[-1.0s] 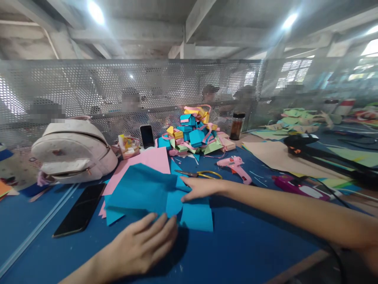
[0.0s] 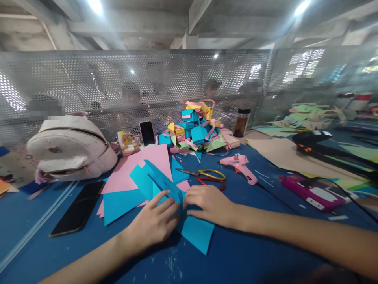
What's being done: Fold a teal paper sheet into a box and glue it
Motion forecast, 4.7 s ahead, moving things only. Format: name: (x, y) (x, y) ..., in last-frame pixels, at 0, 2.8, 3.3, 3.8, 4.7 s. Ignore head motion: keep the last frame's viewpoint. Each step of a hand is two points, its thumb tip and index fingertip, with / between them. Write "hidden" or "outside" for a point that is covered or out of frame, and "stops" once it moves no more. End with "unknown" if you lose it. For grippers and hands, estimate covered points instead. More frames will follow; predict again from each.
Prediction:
teal folded paper sheet: (172, 205) (181, 202) stops
right hand: (187, 215)/(185, 211) (185, 222)/(179, 221) unknown

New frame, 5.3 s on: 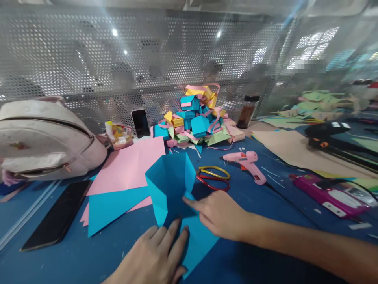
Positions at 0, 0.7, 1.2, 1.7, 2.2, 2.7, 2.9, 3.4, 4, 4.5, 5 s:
teal folded paper sheet: (180, 209) (171, 206) (146, 190) (148, 190) (156, 192) (151, 193) (154, 194) (150, 195) (147, 193) (149, 198) (154, 202)
left hand: (183, 262)/(188, 230) (170, 263)/(174, 252) (148, 224)/(159, 212) (142, 213)/(147, 191) (143, 219)/(158, 209) (144, 218)/(159, 212) (147, 221)/(160, 217) (151, 224)/(162, 224) (151, 225)/(161, 226) (149, 221)/(159, 222) (150, 222)/(160, 223)
right hand: (200, 214)/(184, 202) outside/(169, 233) (179, 215)/(160, 213) (176, 205)/(161, 205) (183, 219)/(166, 220) (182, 220)/(164, 219) (179, 227)/(160, 227) (178, 226)/(163, 227) (160, 227)/(162, 224) (157, 224)/(160, 220) (160, 221)/(161, 220)

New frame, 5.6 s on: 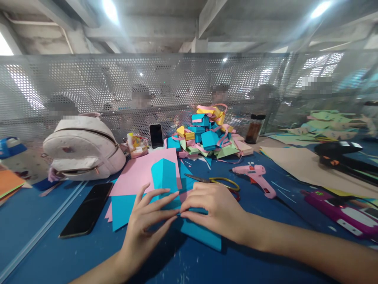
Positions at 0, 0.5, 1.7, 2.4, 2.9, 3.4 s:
teal folded paper sheet: (176, 200) (175, 200) (177, 200) (177, 196) (184, 205) (181, 189)
left hand: (172, 214)/(182, 213) (173, 213)/(182, 212) (171, 211)/(178, 210) (167, 203)/(176, 198) (168, 208)/(170, 183) (169, 203)/(167, 178)
right hand: (181, 214)/(182, 213) (182, 216)/(182, 212) (182, 210)/(184, 211) (185, 202)/(186, 204) (186, 198)/(188, 202) (191, 193)/(189, 196)

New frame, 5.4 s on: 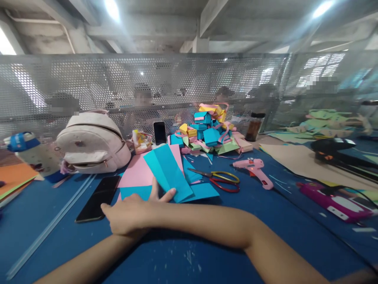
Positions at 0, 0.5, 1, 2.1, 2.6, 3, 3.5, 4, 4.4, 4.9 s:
teal folded paper sheet: hidden hidden (171, 186) (171, 187) (171, 186) (170, 180) (169, 171) (169, 173) (178, 172) (180, 172)
right hand: (107, 219)/(102, 216) (100, 203)/(107, 178) (87, 212)/(109, 173) (91, 182)/(104, 177) (89, 179)/(97, 177) (101, 182)/(87, 175) (198, 203)/(185, 175) (192, 196)/(183, 186) (191, 194)/(188, 192) (190, 197)/(191, 192)

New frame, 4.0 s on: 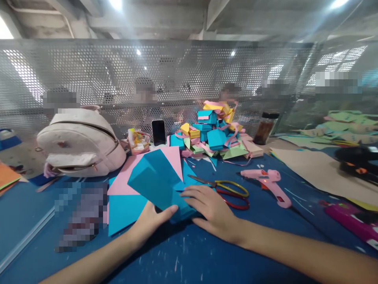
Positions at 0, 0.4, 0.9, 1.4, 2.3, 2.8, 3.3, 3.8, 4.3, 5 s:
teal folded paper sheet: (164, 185) (175, 184) (177, 186) (171, 180) (177, 187) (178, 185) (171, 182) (151, 173) (154, 178) (155, 178)
pink hot glue gun: (268, 181) (268, 181) (268, 181) (268, 181) (268, 181) (268, 181) (268, 181) (254, 173) (204, 209) (204, 209)
left hand: (177, 203)/(174, 188) (179, 202)/(164, 173) (182, 200)/(162, 171) (175, 188)/(163, 168) (181, 196)/(167, 173) (181, 197)/(169, 172) (168, 189)/(157, 169) (160, 184)/(145, 167) (158, 188)/(148, 175) (161, 191)/(152, 178)
right hand: (191, 216)/(180, 202) (190, 215)/(186, 211) (189, 219)/(191, 212) (196, 208)/(194, 195) (197, 213)/(197, 212) (208, 211)/(200, 207) (288, 179)/(291, 173) (246, 181)/(241, 183) (201, 216)/(198, 225) (202, 217)/(205, 231)

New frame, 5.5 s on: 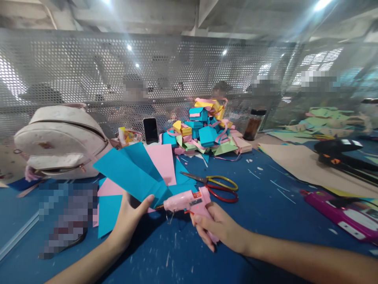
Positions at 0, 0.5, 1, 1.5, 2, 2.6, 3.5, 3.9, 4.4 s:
pink hot glue gun: (194, 207) (195, 206) (198, 204) (200, 202) (203, 196) (205, 193) (207, 194) stops
left hand: (152, 190)/(142, 177) (151, 190)/(142, 177) (150, 190)/(142, 177) (149, 189)/(141, 177) (149, 189)/(140, 179) (149, 189)/(142, 189) (147, 186)/(140, 183) stops
right hand: (192, 214)/(195, 225) (192, 214)/(200, 228) (194, 212)/(204, 228) (198, 210)/(210, 231) (201, 206)/(210, 225) (204, 205)/(215, 223) (203, 206)/(210, 223) (202, 206)/(212, 225) (203, 208)/(218, 234)

